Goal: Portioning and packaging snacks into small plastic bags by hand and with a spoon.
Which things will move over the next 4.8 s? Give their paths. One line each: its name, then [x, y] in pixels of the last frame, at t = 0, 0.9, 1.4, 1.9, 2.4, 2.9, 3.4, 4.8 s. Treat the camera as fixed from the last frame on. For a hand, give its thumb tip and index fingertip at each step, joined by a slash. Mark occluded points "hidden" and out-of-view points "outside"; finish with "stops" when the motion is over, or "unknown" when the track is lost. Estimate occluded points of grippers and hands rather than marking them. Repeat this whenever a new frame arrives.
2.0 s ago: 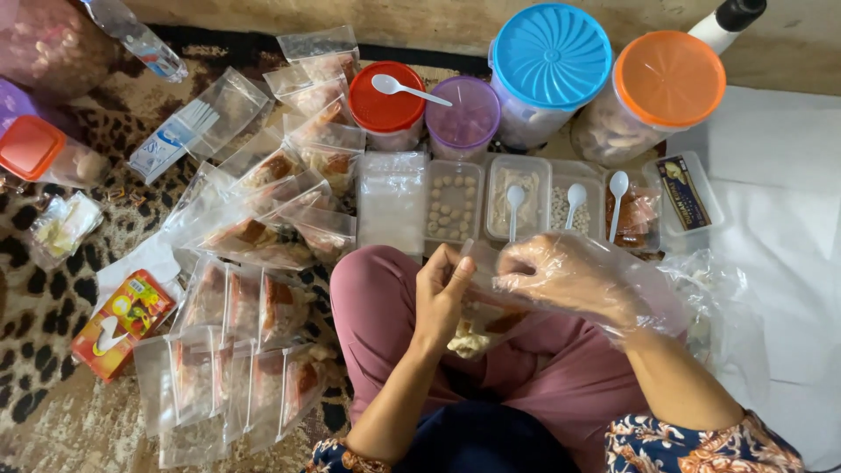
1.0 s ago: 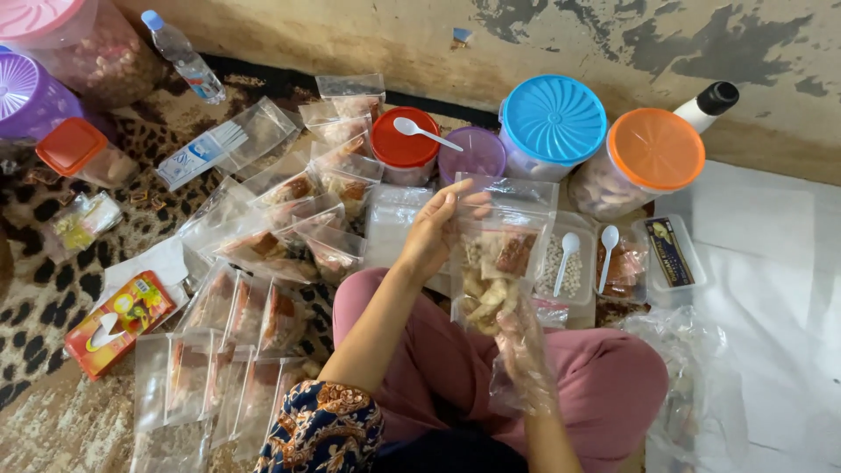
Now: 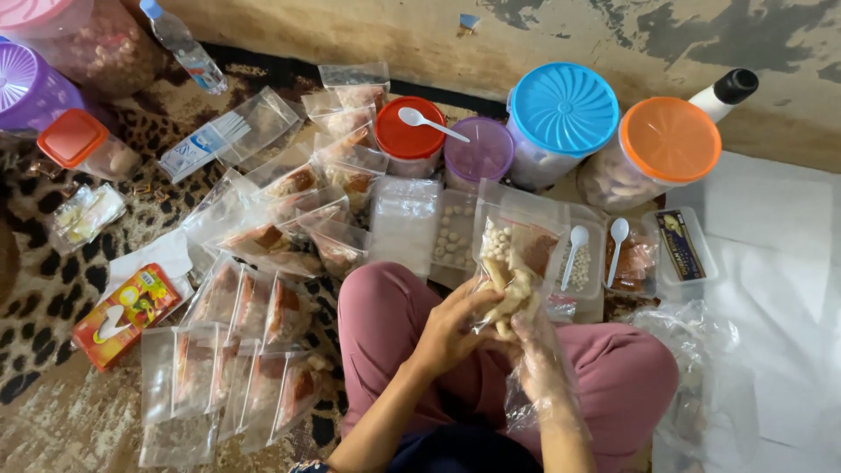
clear zip bag of mixed snacks: [515, 263] [535, 276] [512, 293] [515, 304] [499, 327] [501, 329] [506, 342] [493, 337]
left hand: [498, 334]/[500, 296] [477, 336]/[462, 290] [458, 293]/[463, 305] [467, 308]/[465, 324] [448, 270]/[449, 293] [453, 261]/[455, 276] [497, 292]/[488, 301] [484, 394]/[481, 348]
right hand: [516, 320]/[509, 274] [512, 341]/[505, 305] [529, 337]/[511, 339] [556, 316]/[531, 305] [533, 345]/[535, 338] [548, 326]/[551, 317] [536, 321]/[534, 314] [509, 335]/[508, 322]

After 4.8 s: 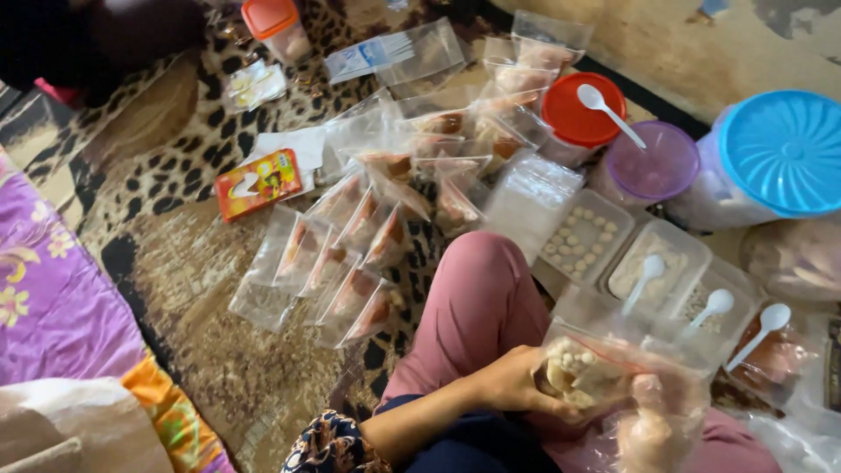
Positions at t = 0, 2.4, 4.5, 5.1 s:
clear zip bag of mixed snacks: [607, 368] [262, 300] [260, 292] [260, 292]
small clear zip sachet: hidden [541, 285] [541, 285] [580, 302]
left hand: [571, 418]/[580, 369] [314, 301]/[293, 307] [560, 392]/[574, 387] [588, 346]/[585, 330]

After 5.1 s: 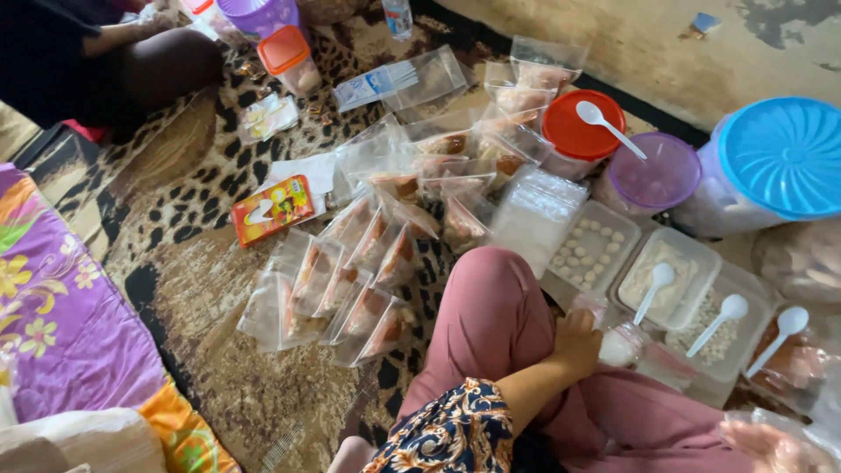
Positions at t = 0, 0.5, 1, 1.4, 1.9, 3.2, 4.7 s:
small clear zip sachet: [587, 310] [583, 299] [583, 305] [582, 307] [578, 306] [652, 389] [644, 386]
left hand: [599, 355]/[594, 339] [582, 317]/[586, 303] [574, 319]/[580, 305] [569, 321]/[579, 316] [571, 310]/[570, 307] [623, 381]/[640, 363] [654, 422]/[672, 365]
right hand: [784, 443]/[738, 424] [787, 444]/[766, 437] [799, 447]/[763, 436] [789, 447]/[758, 438] [794, 452]/[758, 446] [659, 385]/[677, 377] [644, 389]/[642, 371]

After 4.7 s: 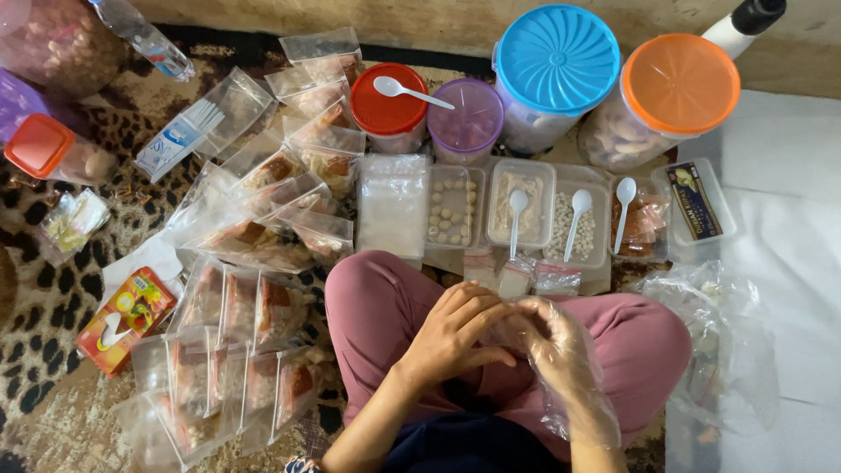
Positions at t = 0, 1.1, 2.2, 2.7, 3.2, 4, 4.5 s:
small clear zip sachet: [506, 331] [501, 334] [503, 331] [510, 322] [515, 320] [524, 311] [527, 310]
left hand: [520, 362]/[512, 305] [517, 368]/[511, 304] [526, 357]/[513, 308] [509, 316]/[506, 314] [507, 325]/[505, 321] [540, 334]/[523, 291] [538, 328]/[526, 289]
right hand: [519, 326]/[512, 310] [522, 327]/[527, 313] [521, 329]/[525, 312] [521, 323]/[519, 316] [514, 318]/[515, 309] [541, 312]/[534, 295] [535, 312]/[538, 286]

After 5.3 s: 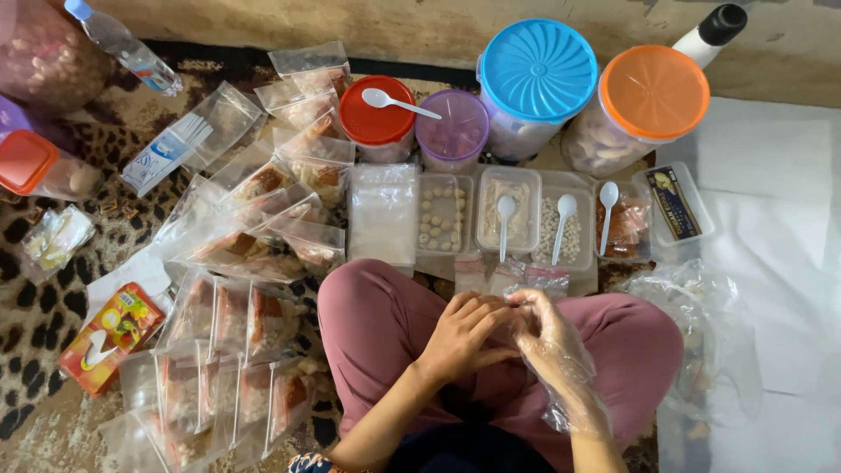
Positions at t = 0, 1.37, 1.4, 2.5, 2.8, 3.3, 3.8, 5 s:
small clear zip sachet: [510, 323] [451, 235] [450, 232] [454, 228] [452, 227] [454, 222] [456, 222] [460, 225]
clear rectangular container lid: [509, 209] [510, 204] [510, 202] [662, 81] [655, 87] stops
white plastic spoon: [505, 223] [505, 223] [505, 223] [505, 223] [505, 223] [510, 217] [528, 228] [535, 208]
left hand: [523, 350]/[517, 312] [445, 227]/[449, 213] [441, 222]/[448, 211] [447, 220]/[457, 209] [448, 219]/[453, 208] [453, 222]/[455, 209] [458, 223]/[458, 212] [464, 228]/[463, 214]
right hand: [513, 321]/[510, 302] [523, 254]/[519, 244] [524, 254]/[519, 247] [656, 135]/[659, 141] [606, 172]/[616, 153] [510, 249]/[507, 241] [554, 215]/[541, 219] [565, 211]/[554, 207]

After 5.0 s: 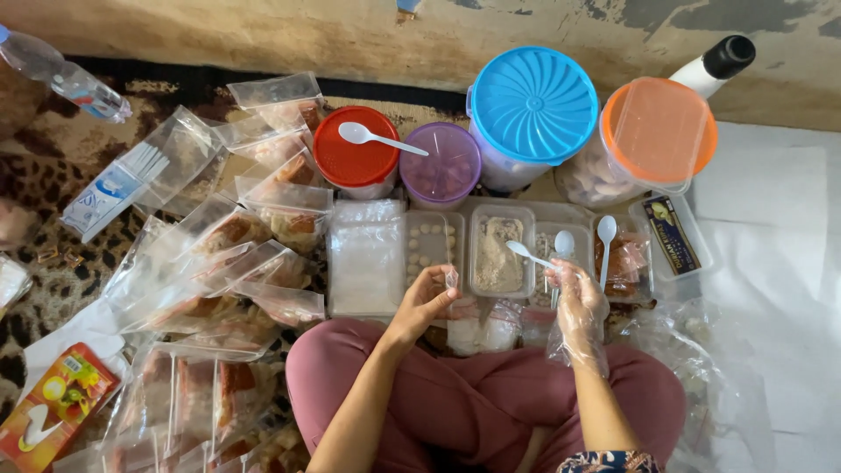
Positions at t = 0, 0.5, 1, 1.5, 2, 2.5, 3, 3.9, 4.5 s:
white plastic spoon: [531, 256] [535, 271] [509, 263] [507, 278] [511, 276] [523, 270] [508, 273] [515, 260] [517, 231]
left hand: [457, 290]/[454, 269] [461, 292]/[456, 269] [474, 310]/[458, 274] stops
right hand: [566, 267]/[554, 261] [569, 275]/[557, 274] [541, 277]/[538, 273] [533, 282]/[533, 285] [536, 270]/[534, 272] [545, 278]/[543, 275] [527, 286]/[526, 279] [510, 268]/[514, 267] [525, 227]/[528, 237]

